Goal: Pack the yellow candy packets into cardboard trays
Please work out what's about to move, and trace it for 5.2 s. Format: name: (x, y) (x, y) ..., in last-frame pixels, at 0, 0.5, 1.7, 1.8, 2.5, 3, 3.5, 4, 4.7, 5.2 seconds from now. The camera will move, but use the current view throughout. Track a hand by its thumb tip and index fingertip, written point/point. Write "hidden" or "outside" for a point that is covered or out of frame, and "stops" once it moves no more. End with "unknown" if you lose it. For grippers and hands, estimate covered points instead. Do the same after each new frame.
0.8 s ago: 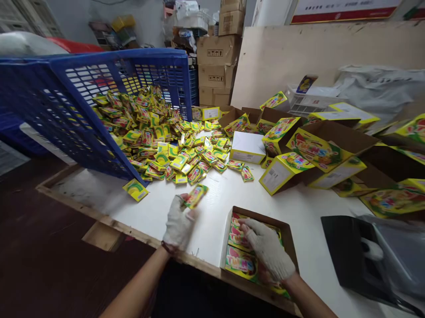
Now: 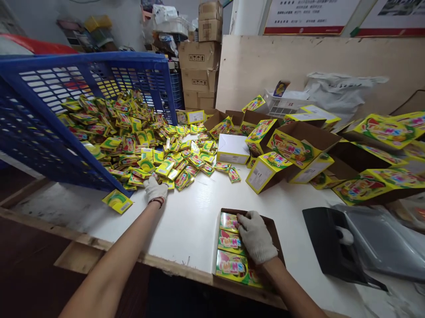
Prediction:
yellow candy packet: hidden hidden hidden hidden (234, 214) (254, 227) hidden hidden hidden hidden
yellow candy packet: hidden hidden hidden hidden (198, 214) (199, 209) (256, 216) (265, 220) (255, 227) hidden
left hand: (165, 183)/(158, 179) (170, 186)/(163, 182) (163, 185)/(162, 182) (165, 186)/(163, 179) (226, 218)/(225, 214) (198, 215)/(192, 205) (244, 226)/(245, 203) (274, 266)/(271, 262) (247, 230)/(248, 223) (194, 187)/(190, 179)
right hand: (239, 221)/(236, 223) (239, 227)/(233, 229) (272, 277)/(264, 269) (266, 272)/(260, 268) (240, 213)/(230, 211) (265, 249)/(254, 240) (274, 201)/(261, 199) (272, 218)/(264, 210) (262, 234)/(255, 226) (259, 242)/(252, 228)

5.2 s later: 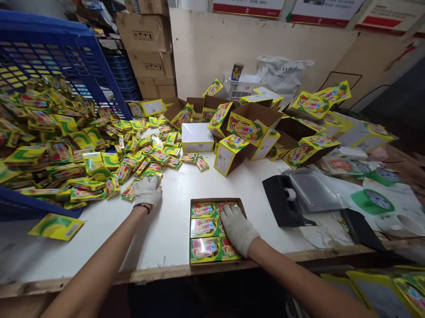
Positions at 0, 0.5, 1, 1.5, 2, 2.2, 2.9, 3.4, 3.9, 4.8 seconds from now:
yellow candy packet: (152, 178) (175, 203) (203, 249) stops
yellow candy packet: (129, 192) (129, 192) (132, 189) (196, 216) (200, 229) hidden hidden hidden hidden hidden
yellow candy packet: hidden hidden hidden hidden hidden hidden (203, 204) (197, 210) hidden hidden
yellow candy packet: hidden hidden hidden hidden hidden hidden (122, 196) (136, 195) (191, 208) hidden
yellow candy packet: (57, 226) (57, 226) (57, 226) (57, 226) (57, 226) (57, 226) (57, 226) (57, 226) (57, 226) (68, 234)
left hand: (159, 186)/(154, 179) (171, 213)/(167, 190) (135, 195)/(129, 187) (188, 226)/(192, 206) (121, 190)/(113, 188) (114, 189)/(107, 190) (175, 195)/(176, 194) (139, 200)/(136, 191) (192, 213)/(190, 198) (86, 229)/(63, 231)
right hand: (228, 222)/(222, 210) (222, 206)/(216, 198) (210, 241)/(206, 240) (200, 208)/(198, 198) (202, 221)/(199, 223) (200, 222)/(198, 225) (213, 201)/(209, 190) (202, 206)/(200, 206) (205, 206)/(198, 187) (230, 236)/(222, 229)

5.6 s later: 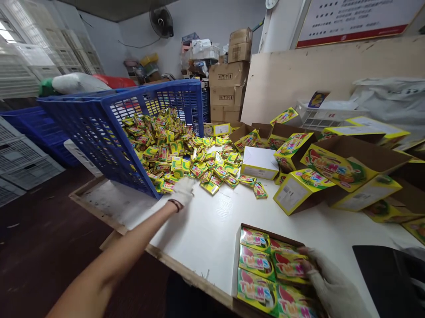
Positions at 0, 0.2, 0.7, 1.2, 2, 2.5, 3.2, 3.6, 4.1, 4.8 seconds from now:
yellow candy packet: hidden hidden (267, 224) (284, 248) hidden hidden hidden hidden hidden hidden
yellow candy packet: hidden hidden (186, 202) (190, 200) (264, 251) (252, 253) hidden hidden hidden hidden
yellow candy packet: hidden hidden (212, 186) (212, 186) (212, 186) (218, 190) (249, 220) (268, 232) (252, 235) hidden
yellow candy packet: hidden hidden hidden hidden hidden hidden hidden hidden (203, 175) (250, 234)
left hand: (193, 192)/(195, 186) (174, 182)/(173, 179) (249, 224)/(251, 224) (190, 203)/(186, 196) (260, 242)/(261, 214) (226, 191)/(220, 187) (231, 204)/(246, 215) (247, 212)/(261, 231) (203, 180)/(204, 178) (246, 231)/(253, 225)
right hand: (304, 259)/(297, 252) (296, 268)/(290, 265) (273, 227)/(266, 219) (288, 241)/(281, 239) (269, 250)/(263, 241) (264, 265)/(260, 266) (263, 270)/(259, 273) (277, 233)/(274, 228) (259, 245)/(256, 247) (257, 231)/(251, 225)

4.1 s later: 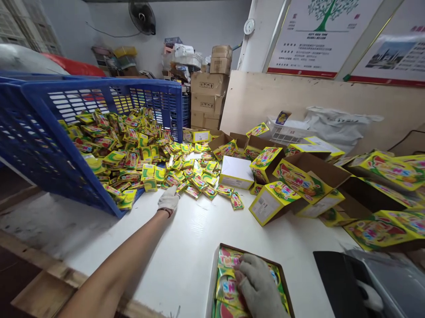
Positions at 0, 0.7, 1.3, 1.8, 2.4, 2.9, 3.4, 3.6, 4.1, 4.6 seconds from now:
yellow candy packet: (179, 187) (229, 256) (226, 257) hidden hidden hidden hidden hidden hidden hidden
yellow candy packet: (193, 192) (193, 192) (197, 202) (212, 227) outside stops
yellow candy packet: hidden hidden hidden hidden hidden (210, 179) (231, 224) (278, 273) (266, 268) (266, 268)
yellow candy packet: (236, 201) (236, 201) (236, 201) (236, 201) (236, 201) (236, 201) (236, 201) (236, 201) (238, 199) (248, 216)
left hand: (179, 193)/(181, 190) (224, 255)/(231, 246) (196, 206)/(193, 200) (218, 237)/(208, 221) (212, 213)/(213, 206) (214, 193)/(219, 192) (230, 233)/(232, 214) (274, 297)/(281, 264) (247, 204)/(237, 194) (245, 227)/(249, 204)
right hand: (237, 271)/(234, 272) (235, 254)/(229, 246) (230, 264)/(224, 249) (230, 264)/(231, 239) outside outside/(255, 300) (290, 286)/(285, 263) (280, 264)/(270, 250) (278, 297)/(265, 277) (292, 265)/(295, 243)

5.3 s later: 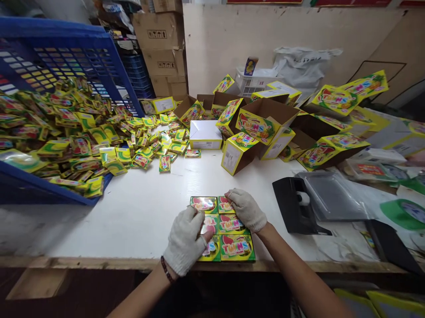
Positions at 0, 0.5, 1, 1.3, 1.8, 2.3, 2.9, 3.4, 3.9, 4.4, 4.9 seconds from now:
yellow candy packet: (203, 204) (203, 204) (201, 205) (200, 216) hidden hidden hidden hidden hidden hidden hidden
left hand: (210, 229)/(204, 224) (209, 223)/(210, 206) (194, 189)/(196, 193) (185, 210)/(184, 209) (218, 239)/(211, 215) (219, 239)/(220, 220) (223, 216)/(218, 198) (225, 213)/(218, 195) (226, 216)/(221, 196) (226, 218)/(222, 197) (209, 176)/(205, 162)
right hand: (231, 198)/(224, 199) (228, 208)/(219, 199) (219, 213)/(215, 194) (205, 208)/(198, 210) (225, 206)/(217, 189) (230, 209)/(220, 196) (238, 196)/(230, 189) (229, 200)/(227, 202) (228, 199)/(225, 195) (363, 203)/(373, 216) (325, 177)/(311, 161)

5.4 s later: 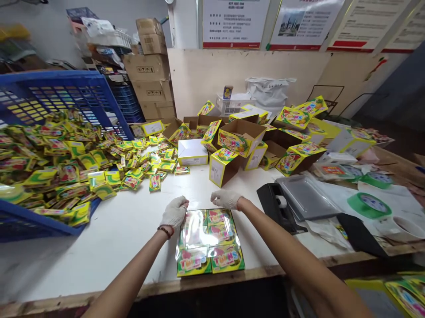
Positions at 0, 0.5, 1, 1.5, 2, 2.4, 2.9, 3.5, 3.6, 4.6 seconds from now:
cardboard candy tray: (209, 241) (209, 241) (209, 241) (209, 241) (209, 241) (209, 241) (209, 241) (216, 224) (221, 216) (223, 215)
clear plastic cover sheet: (209, 235) (211, 242) (211, 238) (210, 236) (210, 236) (210, 236) (210, 236) (216, 222) (221, 214) (223, 214)
strip of clear tape: hidden hidden hidden hidden (302, 238) (256, 231) (239, 236) hidden hidden hidden
strip of clear tape: hidden hidden hidden hidden hidden hidden hidden hidden (298, 220) (250, 254)
left hand: (188, 202)/(188, 205) (199, 219)/(203, 219) (235, 233)/(234, 214) (237, 236)/(234, 214) (237, 236)/(233, 213) (239, 241)/(234, 213) (234, 230)/(235, 211) (211, 257)/(225, 249) (216, 248)/(231, 237) (208, 245)/(217, 246)
right hand: (214, 202)/(211, 202) (225, 209)/(221, 211) (242, 266)/(239, 266) (297, 216)/(301, 224) (307, 243)/(307, 251) (261, 240)/(264, 244) (235, 238)/(235, 240) (308, 216)/(301, 223) (299, 219)/(297, 223) (250, 251)/(251, 261)

